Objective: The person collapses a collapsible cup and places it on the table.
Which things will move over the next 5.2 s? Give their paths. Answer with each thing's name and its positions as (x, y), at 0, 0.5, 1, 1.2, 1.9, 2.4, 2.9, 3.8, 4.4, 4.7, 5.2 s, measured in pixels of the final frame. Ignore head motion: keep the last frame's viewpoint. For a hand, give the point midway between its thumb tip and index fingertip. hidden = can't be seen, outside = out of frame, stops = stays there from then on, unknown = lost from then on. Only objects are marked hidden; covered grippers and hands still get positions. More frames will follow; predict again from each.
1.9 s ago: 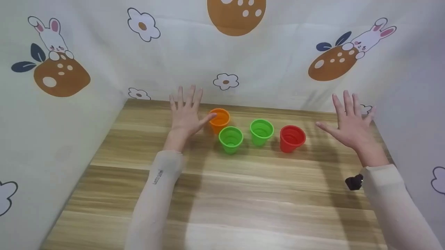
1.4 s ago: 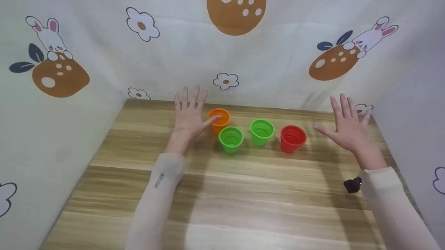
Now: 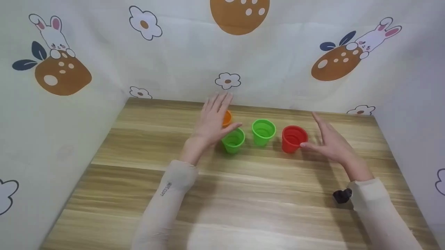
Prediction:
red collapsible cup: (294, 139) (294, 139) (294, 139) (293, 139) (290, 139) (287, 138) (283, 137) (278, 140) (276, 142) stops
left hand: (233, 110) (239, 112) (242, 116) (243, 118) (247, 123) (252, 126) (258, 131) (265, 140) (265, 144) stops
right hand: (304, 130) (296, 138) (295, 140) (294, 140) (291, 140) (288, 139) (284, 139) (279, 140) stops

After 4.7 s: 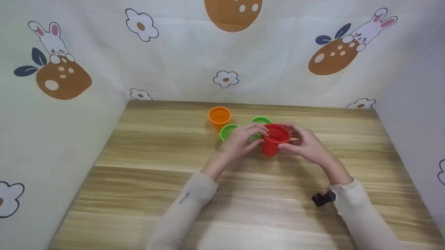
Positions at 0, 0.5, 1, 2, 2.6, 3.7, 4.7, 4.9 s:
red collapsible cup: (274, 139) (273, 140) (271, 140) (268, 144) (268, 145) (265, 150) stops
left hand: (264, 140) (263, 141) (261, 139) (256, 137) (255, 137) (258, 142) stops
right hand: (275, 137) (276, 137) (277, 136) (274, 138) (274, 139) (271, 144) stops

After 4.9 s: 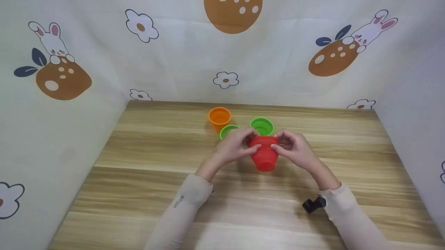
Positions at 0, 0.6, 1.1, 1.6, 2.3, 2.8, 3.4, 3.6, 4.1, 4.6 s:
red collapsible cup: (264, 153) (265, 151) (263, 148) (262, 146) (264, 146) (265, 148) (264, 148) (264, 147) (263, 143) (261, 140)
left hand: (257, 145) (256, 145) (255, 143) (253, 138) (254, 137) (258, 140) (257, 141) (256, 140) (253, 137) (251, 134)

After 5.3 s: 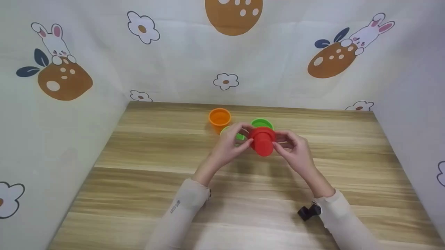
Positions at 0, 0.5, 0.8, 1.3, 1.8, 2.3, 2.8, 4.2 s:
red collapsible cup: (263, 141) (264, 143) (265, 143) (266, 148) (264, 151) (263, 148) (263, 145) (261, 151)
left hand: (251, 136) (252, 138) (253, 139) (257, 140) (258, 143) (256, 140) (254, 138) (256, 142)

